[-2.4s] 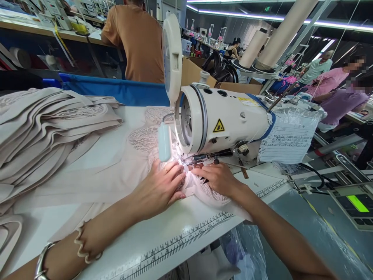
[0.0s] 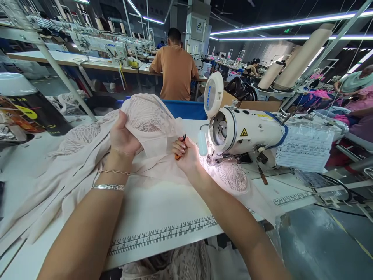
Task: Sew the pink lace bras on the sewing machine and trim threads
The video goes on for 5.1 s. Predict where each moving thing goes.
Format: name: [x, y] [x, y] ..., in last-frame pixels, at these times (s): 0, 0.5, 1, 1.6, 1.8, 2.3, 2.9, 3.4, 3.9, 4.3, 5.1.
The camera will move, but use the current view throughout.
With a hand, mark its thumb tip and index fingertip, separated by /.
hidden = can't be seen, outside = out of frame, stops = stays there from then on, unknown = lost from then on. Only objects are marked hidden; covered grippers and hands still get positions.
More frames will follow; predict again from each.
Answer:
pink lace bra: [150, 124] [104, 107] [187, 258] outside outside hidden outside outside outside outside outside
small thread snips: [181, 146] [186, 173] [213, 237] outside [252, 279] outside outside outside outside [269, 276] outside
left hand: [122, 107]/[139, 104] [44, 99]/[91, 89] [153, 279]/outside outside outside outside outside outside outside outside outside
right hand: [184, 137]/[184, 140] [183, 147]/[179, 164] [203, 240]/[204, 250] outside outside outside outside outside outside [247, 263]/[253, 269] outside

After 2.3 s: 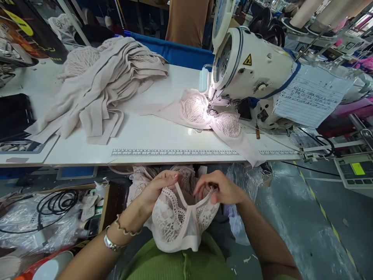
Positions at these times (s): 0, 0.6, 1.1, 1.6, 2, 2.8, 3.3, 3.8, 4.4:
pink lace bra: [184, 220] [205, 191] [200, 190] [193, 188] [194, 185] [196, 195] [203, 191] [207, 192] [205, 195]
small thread snips: [211, 185] [225, 194] [214, 201] [240, 188] [235, 181] [210, 194] [227, 184] [229, 181] [216, 177]
left hand: [182, 176]/[165, 187] [204, 198]/[209, 188] [193, 187]/[197, 188] [167, 177]/[169, 176] [165, 171]/[167, 173] [200, 194]/[197, 200] [200, 186]/[195, 198] [202, 184]/[197, 195] [210, 181]/[210, 189]
right hand: [207, 205]/[198, 199] [208, 190]/[208, 196] [207, 190]/[202, 196] [224, 184]/[224, 188] [221, 175]/[224, 177] [198, 192]/[202, 195] [212, 183]/[212, 186] [214, 179]/[221, 183] [218, 173]/[209, 181]

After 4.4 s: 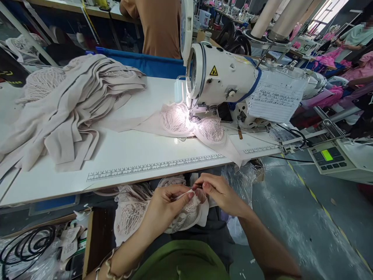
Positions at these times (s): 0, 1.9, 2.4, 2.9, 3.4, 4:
pink lace bra: [188, 210] [174, 199] [194, 160] stops
small thread snips: [201, 187] [199, 190] [209, 126] [204, 123] [202, 129] [199, 132]
left hand: [195, 192]/[197, 200] [148, 196]/[155, 198] [184, 132]/[191, 130] [181, 134]/[190, 133] [181, 129]/[190, 128] [177, 122]/[187, 125]
right hand: [202, 183]/[195, 191] [201, 191]/[202, 192] [205, 125]/[205, 119] [203, 121]/[200, 120] [206, 124]/[193, 125] [205, 130]/[197, 129]

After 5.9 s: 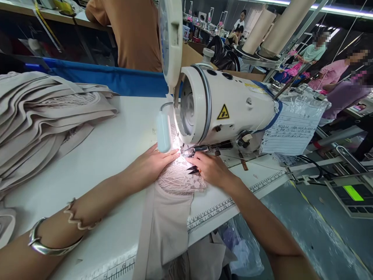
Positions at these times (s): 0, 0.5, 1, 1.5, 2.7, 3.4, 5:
pink lace bra: [178, 175] [177, 174] [173, 172] [172, 170] [157, 164] [152, 161] [148, 140]
small thread snips: [193, 170] [199, 170] [197, 175] [197, 177] [199, 178] [202, 176] [205, 197]
left hand: [169, 158]/[181, 159] [179, 176]/[187, 177] [175, 166]/[180, 168] [175, 168]/[183, 167] [176, 171]/[180, 166] [172, 172]/[187, 167] unknown
right hand: [201, 163]/[188, 163] [202, 166]/[193, 168] [198, 163]/[187, 167] [198, 164]/[184, 166] [199, 165]/[189, 172] [201, 164]/[193, 172] [209, 194]/[195, 199]

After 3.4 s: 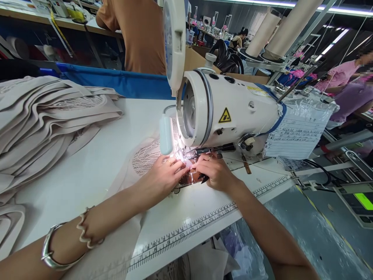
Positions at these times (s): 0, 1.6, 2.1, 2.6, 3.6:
pink lace bra: [154, 162] [152, 137] stops
pink lace bra: hidden hidden outside outside [166, 232]
small thread snips: [204, 178] [206, 200] [205, 202] outside [186, 211]
right hand: [203, 167]/[194, 174] [211, 197]/[196, 201] [211, 199]/[195, 201] outside [174, 210]/[180, 224]

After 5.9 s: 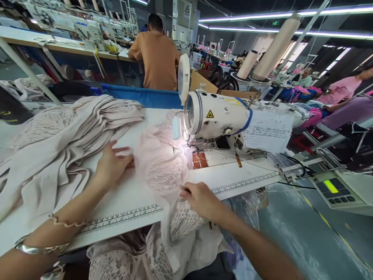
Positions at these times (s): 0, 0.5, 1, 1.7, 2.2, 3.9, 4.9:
pink lace bra: [172, 187] [193, 181] [195, 183] [194, 183] [195, 184] [192, 180] [189, 171]
small thread snips: [185, 190] [204, 164] [196, 159] [191, 164] [190, 165] [200, 180] [198, 165]
left hand: [131, 153]/[118, 138] [196, 181]/[202, 170] [190, 171]/[189, 159] [192, 172]/[190, 159] [192, 170]/[189, 155] unknown
right hand: [181, 193]/[185, 199] [209, 162]/[207, 167] [194, 158]/[194, 160] [193, 159]/[189, 156] [196, 162]/[188, 154] [197, 172]/[201, 179] [203, 163]/[190, 156]

